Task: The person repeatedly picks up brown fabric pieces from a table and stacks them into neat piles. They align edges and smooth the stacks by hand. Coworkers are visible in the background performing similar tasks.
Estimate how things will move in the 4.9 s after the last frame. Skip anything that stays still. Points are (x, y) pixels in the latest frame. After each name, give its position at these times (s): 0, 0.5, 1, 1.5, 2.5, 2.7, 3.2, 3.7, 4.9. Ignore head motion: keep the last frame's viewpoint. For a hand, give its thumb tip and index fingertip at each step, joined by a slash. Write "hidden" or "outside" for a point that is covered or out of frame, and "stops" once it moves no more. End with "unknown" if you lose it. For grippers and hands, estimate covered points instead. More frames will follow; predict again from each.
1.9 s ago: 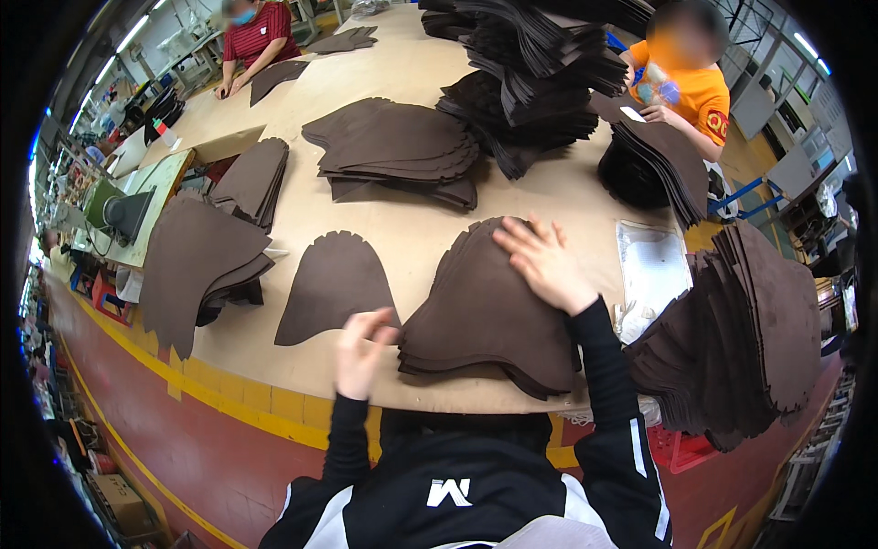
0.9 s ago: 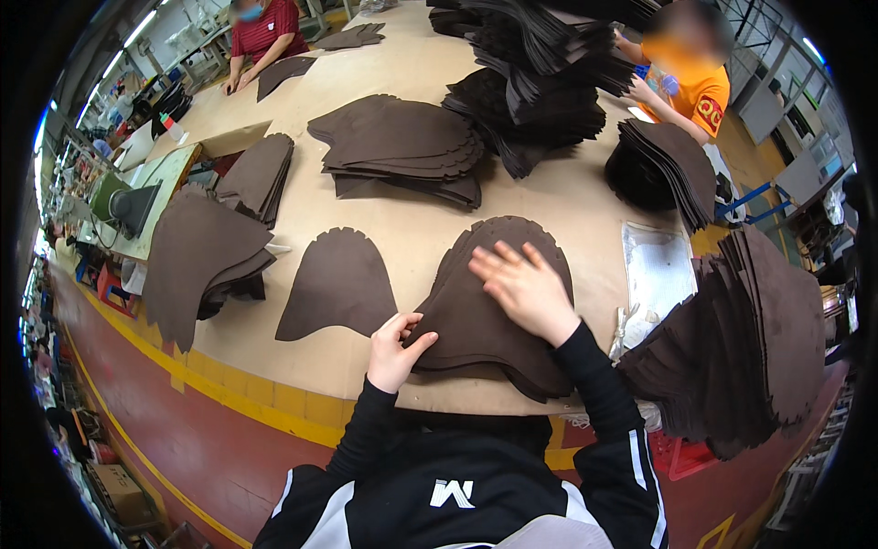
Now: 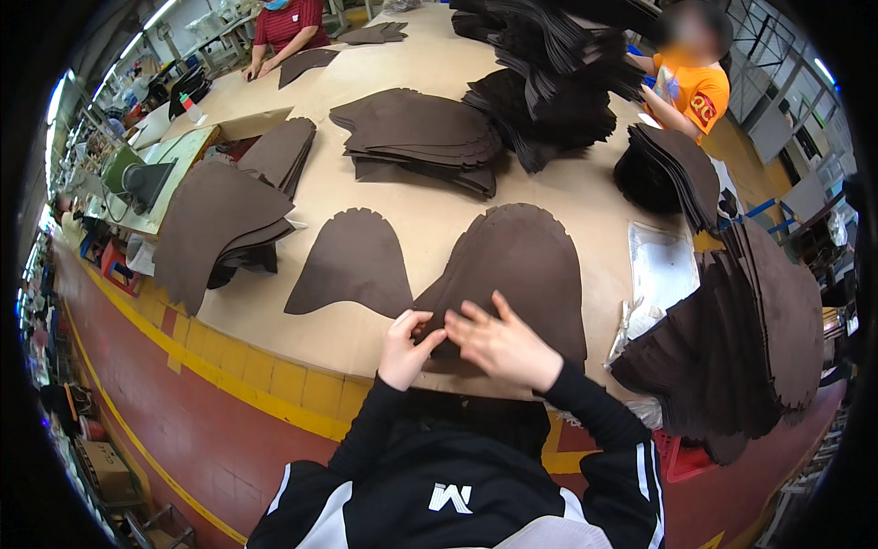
brown notched fabric piece: (508, 288) (496, 320) (501, 320) (517, 300) (500, 301) stops
left hand: (444, 333)/(433, 319) (435, 388)/(436, 366) (436, 348)/(436, 333) (444, 298)/(446, 285) (442, 282)/(445, 271) stops
right hand: (466, 354)/(452, 331) (562, 368)/(560, 349) (567, 352)/(570, 337) (575, 322)/(581, 301) (565, 309)/(557, 292) (570, 307)/(556, 296) (563, 314)/(551, 306) (549, 301)/(535, 291) (492, 298)/(477, 291)

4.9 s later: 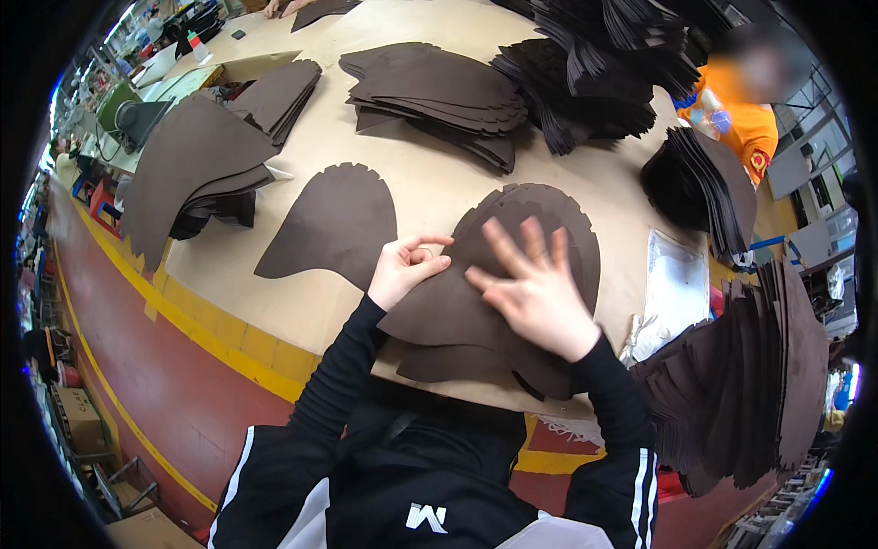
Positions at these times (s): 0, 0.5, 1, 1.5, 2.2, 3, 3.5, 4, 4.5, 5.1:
brown notched fabric piece: (497, 288) (496, 284) (505, 279) (502, 281) (495, 277) (332, 226) stops
brown notched fabric piece: hidden hidden hidden hidden hidden (506, 296) (510, 270) (505, 276) (517, 277) (481, 263)
left hand: (444, 257)/(448, 241) (446, 255)/(450, 236) (448, 254)/(451, 234) (444, 257)/(449, 238) (442, 256)/(447, 238) (304, 273)/(304, 261) (428, 332)/(418, 335) (419, 308)/(423, 311) (429, 312)/(420, 318) (363, 279)/(362, 268)
right hand: (495, 285)/(478, 274) (498, 269)/(481, 256) (589, 219)/(577, 197) (523, 240)/(505, 210) (540, 201)/(534, 170) (482, 330)/(464, 296) (550, 199)/(549, 165) (464, 259)/(455, 217) (430, 271)/(411, 231) (563, 164)/(573, 126)

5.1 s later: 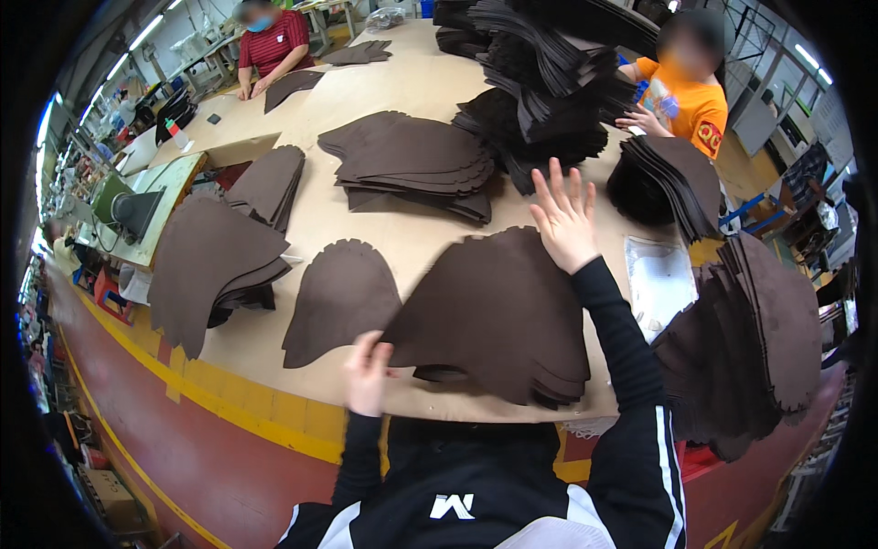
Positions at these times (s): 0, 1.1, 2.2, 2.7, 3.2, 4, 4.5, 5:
brown notched fabric piece: (480, 310) (343, 299) hidden hidden hidden hidden hidden hidden
brown notched fabric piece: hidden (501, 304) (352, 298) hidden hidden hidden hidden hidden
brown notched fabric piece: hidden hidden (501, 302) (332, 310) (332, 310) hidden hidden hidden
brown notched fabric piece: hidden hidden hidden (502, 312) (484, 312) (330, 317) hidden hidden
brown notched fabric piece: hidden hidden hidden hidden hidden (503, 304) (346, 301) (342, 312)
left hand: (383, 343)/(380, 333) (428, 326)/(416, 316) (428, 323)/(413, 299) (365, 343)/(352, 327) (407, 330)/(391, 321) (444, 331)/(422, 315) (294, 336)/(281, 318) (459, 347)/(436, 320)
right hand: (532, 209)/(534, 173) (502, 214)/(501, 177) (546, 259)/(543, 219) (496, 323)/(482, 292) (506, 308)/(496, 271) (524, 248)/(516, 217) (511, 310)/(494, 286) (509, 290)/(494, 263)

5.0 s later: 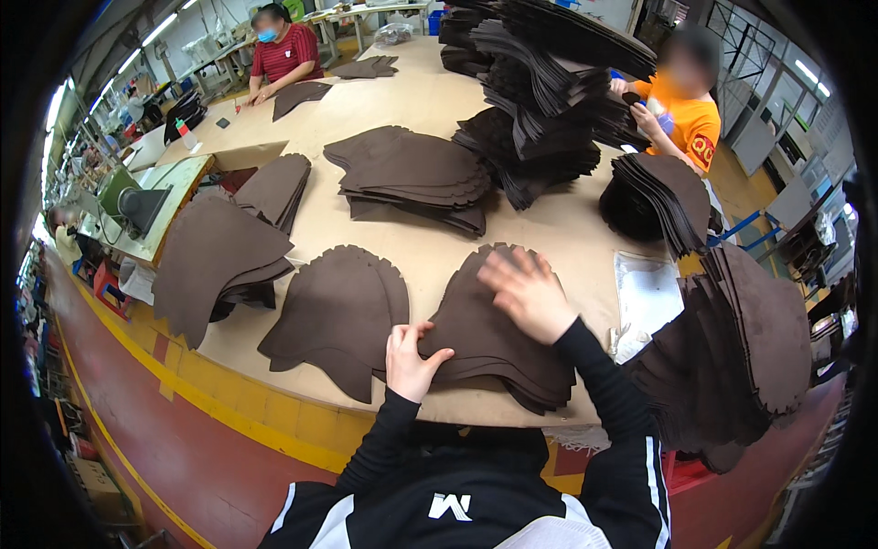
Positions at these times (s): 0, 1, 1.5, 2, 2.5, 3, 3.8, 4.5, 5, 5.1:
brown notched fabric piece: (497, 313) (282, 425) (309, 418) (322, 430) (325, 432) (324, 429) (328, 426) (328, 423) (317, 408) (326, 379)
left hand: (450, 352)/(429, 326) (243, 452)/(245, 459) (275, 443)/(269, 391) (281, 417)/(273, 377) (244, 432)/(279, 378) (307, 437)/(278, 384) (313, 437)/(290, 383) (311, 411)/(312, 399) (295, 424)/(262, 378) (244, 418)/(219, 386)
right hand: (500, 299)/(487, 273) (359, 431)/(356, 389) (329, 451)/(318, 391) (350, 373)/(334, 381) (362, 375)/(343, 386) (379, 361)/(363, 369) (390, 356)/(374, 365) (389, 357)/(380, 372) (395, 347)/(383, 356) (394, 331)/(385, 330)

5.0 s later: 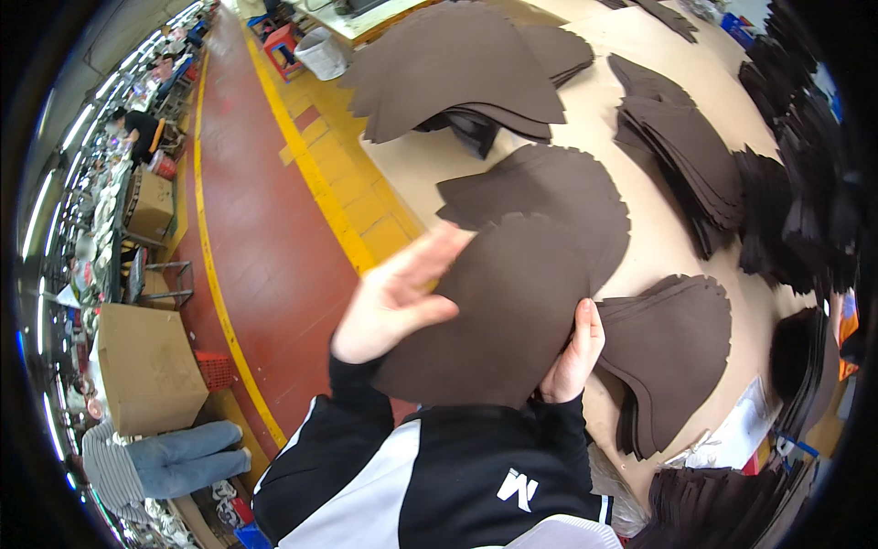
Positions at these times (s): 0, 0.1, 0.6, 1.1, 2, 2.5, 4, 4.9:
brown notched fabric piece: (497, 313) (518, 282) (558, 223) (558, 223) (558, 223) (558, 223) (558, 223) hidden
brown notched fabric piece: (669, 347) (669, 347) (669, 347) (669, 347) (669, 347) (661, 337) (601, 260) (562, 223)
left hand: (451, 306)/(446, 229) (391, 258)/(381, 200) (503, 238)/(499, 209) (557, 240)/(553, 194) (611, 339)/(621, 293) (612, 322)/(616, 290) (524, 222)/(516, 220) (635, 467)/(649, 466)
right hand: (589, 298)/(570, 294) (600, 284)/(589, 272) (627, 346)/(642, 323) (669, 424)/(675, 412) (629, 399)/(642, 370) (717, 311)/(721, 295) (613, 401)/(628, 367) (776, 450)/(784, 467)

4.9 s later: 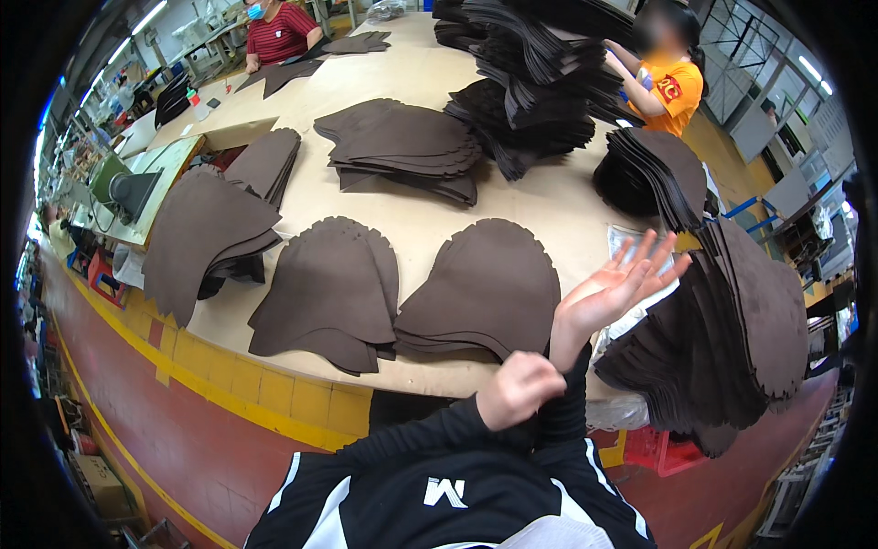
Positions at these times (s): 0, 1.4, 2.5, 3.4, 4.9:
brown notched fabric piece: (487, 287) (487, 287) (487, 293) (326, 289) (326, 289)
left hand: (552, 389)/(558, 378) (420, 313)/(403, 293) (438, 321)/(415, 294) (281, 319)/(254, 301) (432, 334)/(414, 305)
right hand: (645, 257)/(683, 253) (549, 299)/(549, 267) (509, 244)/(512, 212) (475, 342)/(457, 317) (525, 248)/(522, 219)

